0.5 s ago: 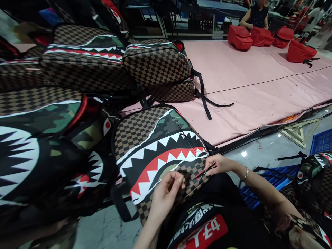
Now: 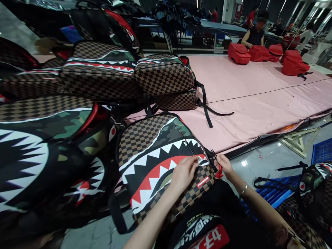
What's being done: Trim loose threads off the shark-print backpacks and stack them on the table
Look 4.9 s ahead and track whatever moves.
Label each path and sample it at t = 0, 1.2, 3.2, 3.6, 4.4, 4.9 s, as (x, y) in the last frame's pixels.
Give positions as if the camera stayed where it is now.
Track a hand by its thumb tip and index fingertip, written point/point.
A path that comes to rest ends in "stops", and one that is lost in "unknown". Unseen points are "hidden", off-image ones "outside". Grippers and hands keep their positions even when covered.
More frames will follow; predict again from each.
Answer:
shark-print checkered backpack: (163, 165) (167, 162) (184, 156) (188, 150) (190, 151) (190, 149)
thread snips with red cloth: (215, 159) (182, 128) hidden (221, 153) (196, 179) (180, 185)
left hand: (197, 164)/(200, 160) (172, 126)/(173, 127) (163, 186)/(151, 177) (185, 182)/(187, 178) (162, 198)/(159, 192) (169, 197)/(163, 192)
right hand: (217, 157)/(215, 160) (186, 130)/(185, 128) unknown

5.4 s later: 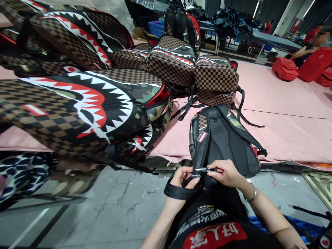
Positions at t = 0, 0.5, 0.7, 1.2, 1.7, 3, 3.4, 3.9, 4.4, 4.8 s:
thread snips with red cloth: (209, 170) (212, 173) (212, 173) (210, 174) (203, 173) (182, 147) (184, 148) (201, 153) (199, 162) (198, 164)
left hand: (198, 178)/(194, 172) (198, 178)/(193, 170) (198, 178)/(193, 170) (198, 178)/(193, 170) (194, 176)/(192, 174) (187, 169)/(179, 163) (185, 171)/(189, 166) (185, 172)/(189, 168) stops
right hand: (209, 174)/(207, 171) (213, 180)/(211, 174) (213, 179)/(211, 174) (211, 180)/(210, 174) (195, 180)/(199, 177) (178, 154)/(181, 156) (176, 155)/(185, 158) (198, 156)/(198, 153) (199, 164)/(199, 162) (198, 165)/(199, 165)

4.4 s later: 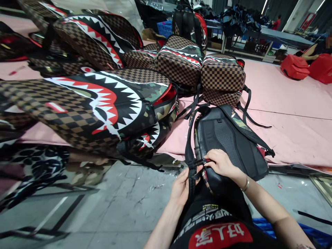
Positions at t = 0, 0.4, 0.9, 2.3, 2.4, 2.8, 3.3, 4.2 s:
thread snips with red cloth: (204, 161) (203, 163) (201, 163) (203, 176) (203, 174) (200, 174) (210, 167) (202, 180)
left hand: (192, 170)/(195, 165) (193, 171)/(194, 168) (194, 171)/(197, 168) (197, 177)/(193, 168) (196, 176)/(191, 167) (196, 177)/(188, 168) (194, 176)/(193, 171) (187, 172)/(186, 176)
right hand: (204, 163)/(204, 160) (203, 164)/(204, 164) (202, 166)/(203, 164) (203, 174)/(198, 177) (202, 174)/(196, 174) (197, 174)/(195, 175) (200, 172)/(202, 173) (201, 182)/(201, 182)

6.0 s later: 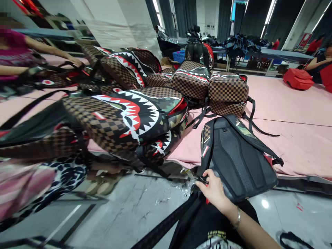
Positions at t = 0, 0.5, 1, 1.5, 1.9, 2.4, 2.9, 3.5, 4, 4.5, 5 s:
thread snips with red cloth: (200, 180) (225, 209) (220, 221) (216, 222) (218, 222) (223, 225) (227, 211) (221, 215) (224, 217) (224, 218) (237, 209)
right hand: (199, 183)/(203, 178) (226, 216)/(225, 210) (222, 230)/(220, 221) (217, 231)/(216, 225) (221, 231)/(220, 223) (224, 233)/(223, 225) (218, 211)/(219, 217) (225, 224)/(224, 215) (226, 226)/(224, 217) (227, 226)/(225, 220) (236, 213)/(237, 210)

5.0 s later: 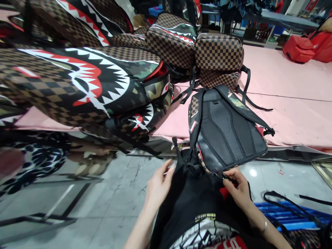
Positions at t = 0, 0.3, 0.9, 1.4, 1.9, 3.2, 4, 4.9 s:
shark-print checkered backpack: (226, 129) (226, 130) (223, 137) (222, 136) (217, 138) stops
thread snips with red cloth: (224, 177) (222, 178) (201, 170) (206, 179) (188, 156) (193, 159) (197, 157) (201, 158)
left hand: (174, 166)/(173, 160) (190, 159)/(192, 155) (191, 179)/(189, 163) (187, 158)/(185, 154) (192, 169)/(187, 162) (191, 168)/(187, 159) (184, 163)/(184, 156) (190, 152)/(186, 148)
right hand: (223, 181)/(224, 178) (224, 181)/(223, 177) (193, 177)/(196, 168) (200, 183)/(199, 183) (188, 157)/(183, 155) (194, 163)/(195, 160) (195, 160)/(197, 159) (198, 156)/(198, 158)

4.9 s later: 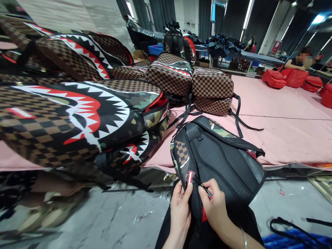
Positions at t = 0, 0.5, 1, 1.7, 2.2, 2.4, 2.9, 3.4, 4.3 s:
shark-print checkered backpack: (218, 165) (217, 166) (217, 167) (217, 168) (216, 171) (217, 169) (212, 172) stops
thread snips with red cloth: (205, 190) (203, 187) (202, 183) (200, 181) (197, 176) (197, 174) (190, 171) (185, 163) (184, 163)
left hand: (193, 184)/(188, 178) (194, 184)/(189, 179) (195, 184)/(190, 180) (183, 189)/(180, 181) (183, 189)/(180, 181) (181, 189)/(179, 182) (175, 193)/(174, 180) (173, 180)/(174, 182) (175, 179)/(176, 182)
right hand: (202, 188)/(202, 190) (202, 190)/(201, 191) (200, 184)/(200, 185) (197, 185)/(198, 182) (194, 180)/(194, 179) (194, 179)/(195, 176) (188, 174)/(191, 173) (189, 164)/(186, 162) (185, 171)/(184, 167)

